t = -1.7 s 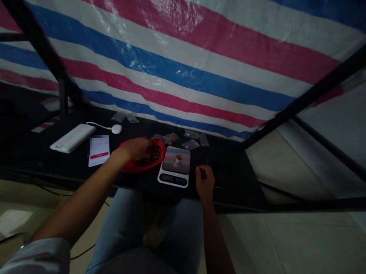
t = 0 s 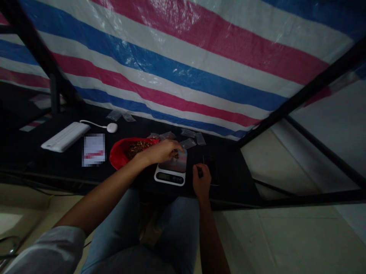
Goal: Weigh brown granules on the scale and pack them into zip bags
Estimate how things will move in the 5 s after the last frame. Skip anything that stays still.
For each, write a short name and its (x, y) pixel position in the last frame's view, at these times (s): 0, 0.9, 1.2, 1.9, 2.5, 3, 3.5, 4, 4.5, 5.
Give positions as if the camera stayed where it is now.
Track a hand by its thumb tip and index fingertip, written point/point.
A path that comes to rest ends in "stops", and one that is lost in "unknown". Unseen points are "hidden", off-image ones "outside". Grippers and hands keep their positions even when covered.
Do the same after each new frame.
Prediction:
left hand: (177, 153)/(183, 154) (144, 148)/(148, 149) (169, 150)/(173, 153) (175, 155)/(179, 158) (175, 155)/(179, 158) (175, 154)/(181, 156) (176, 153)/(182, 155) (177, 151)/(183, 151) (147, 152)/(155, 151) (162, 139)/(164, 136)
right hand: (195, 166)/(194, 167) (195, 166)/(193, 167) (195, 166)/(193, 167) (195, 166)/(193, 167) (188, 161)/(187, 160) (184, 161)/(181, 160) (178, 166)/(175, 166) (179, 156)/(177, 156) (187, 157)/(184, 157) (190, 165)/(187, 163)

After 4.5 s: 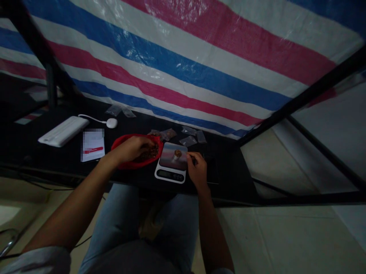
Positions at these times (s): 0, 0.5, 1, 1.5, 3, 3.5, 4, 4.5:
small clear zip bag: (168, 134) (168, 134) (170, 133) (165, 124) (154, 149) (152, 149) (150, 149) (147, 147)
portion of brown granules: (178, 154) (178, 154) (178, 154) (178, 154) hidden hidden hidden (149, 148)
left hand: (147, 149)/(155, 148) (163, 136)/(165, 133) (170, 140)/(165, 131) (164, 128)/(168, 120) (158, 157)/(156, 138) (156, 156)/(155, 141) (156, 155)/(156, 141) (155, 150)/(150, 134)
right hand: (188, 155)/(185, 154) (190, 163)/(188, 161) (188, 167)/(185, 165) (186, 164)/(185, 162) (159, 153)/(154, 148) (159, 151)/(149, 148) (156, 147)/(147, 143) (173, 157)/(173, 147)

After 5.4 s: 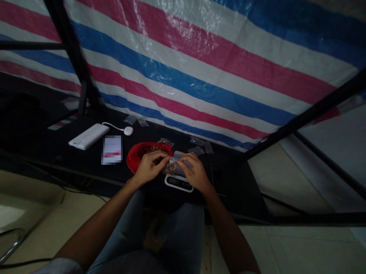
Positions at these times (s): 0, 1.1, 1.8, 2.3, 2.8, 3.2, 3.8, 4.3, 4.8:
red plastic bag of granules: (146, 155) (146, 155) (151, 153) (148, 159) (147, 163) (148, 163) (146, 163) (147, 160) (147, 158)
small clear zip bag: (172, 165) (187, 134) (171, 133) stops
portion of brown granules: (170, 167) hidden hidden (171, 133) stops
left hand: (170, 158)/(171, 160) (143, 146)/(133, 144) (138, 148)/(139, 144) (154, 160)/(159, 152) (150, 169)/(153, 155) (150, 165)/(155, 158) (149, 160)/(153, 158) (148, 158)/(151, 159) (157, 159)/(159, 158)
right hand: (179, 162)/(178, 164) (186, 138)/(187, 136) (175, 137)/(171, 133) (162, 158)/(156, 157) (159, 167)/(155, 158) (154, 167)/(153, 160) (157, 160)/(154, 159) (158, 154)/(154, 156) (180, 152)/(179, 156)

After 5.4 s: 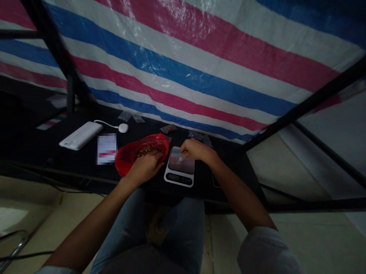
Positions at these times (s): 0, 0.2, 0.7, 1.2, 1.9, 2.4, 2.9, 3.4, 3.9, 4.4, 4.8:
left hand: (163, 161)/(163, 157) (164, 158)/(166, 157) (167, 155)/(168, 157) (169, 153)/(174, 149) (154, 152)/(161, 150) (149, 160)/(153, 155) (147, 158)/(151, 155) (147, 156)/(150, 156) stops
right hand: (185, 156)/(180, 156) (185, 156)/(180, 155) (183, 155)/(181, 154) (192, 165)/(191, 167) (175, 158)/(174, 159) (185, 153)/(183, 156) (152, 160)/(151, 156) (157, 155)/(154, 155) (180, 150)/(179, 152) (185, 155)/(183, 156) (185, 156)/(181, 156)

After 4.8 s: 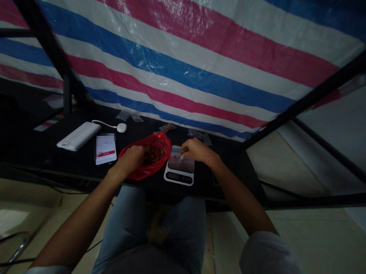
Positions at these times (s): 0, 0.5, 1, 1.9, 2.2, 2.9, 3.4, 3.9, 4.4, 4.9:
small clear zip bag: hidden hidden hidden hidden hidden (194, 144) (193, 137) (177, 154) stops
left hand: (146, 155)/(150, 156) (149, 156)/(155, 155) (149, 157)/(153, 156) (149, 157)/(152, 156) (149, 155)/(153, 155) (151, 154)/(154, 151) (155, 151)/(157, 149) (182, 158)/(181, 151) (177, 160)/(177, 148) (184, 160)/(182, 144)
right hand: (184, 155)/(181, 154) (182, 152)/(181, 154) (186, 151)/(181, 153) (175, 154)/(172, 157) (188, 149)/(186, 150) (200, 143)/(199, 143) (200, 140)/(198, 141) (181, 154)/(180, 158) (184, 160)/(184, 151) (186, 156)/(183, 153)

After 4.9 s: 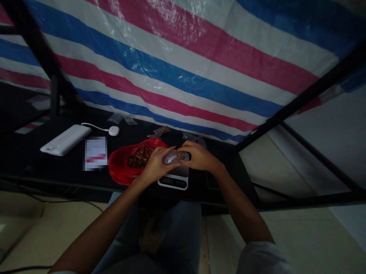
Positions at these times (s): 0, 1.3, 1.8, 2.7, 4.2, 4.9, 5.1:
small clear zip bag: (173, 158) (175, 147) (174, 143) stops
portion of brown granules: (180, 156) (173, 150) (174, 148) stops
left hand: (178, 164)/(177, 147) (160, 159)/(159, 154) (145, 164)/(150, 156) (140, 162)/(144, 158) (141, 162)/(147, 159) (145, 161)/(150, 159) (146, 161)/(150, 159)
right hand: (180, 160)/(177, 157) (183, 140)/(180, 143) (176, 141)/(174, 142) (146, 162)/(142, 160) (177, 158)/(174, 154) (180, 155)/(173, 156) (180, 154)/(173, 155)

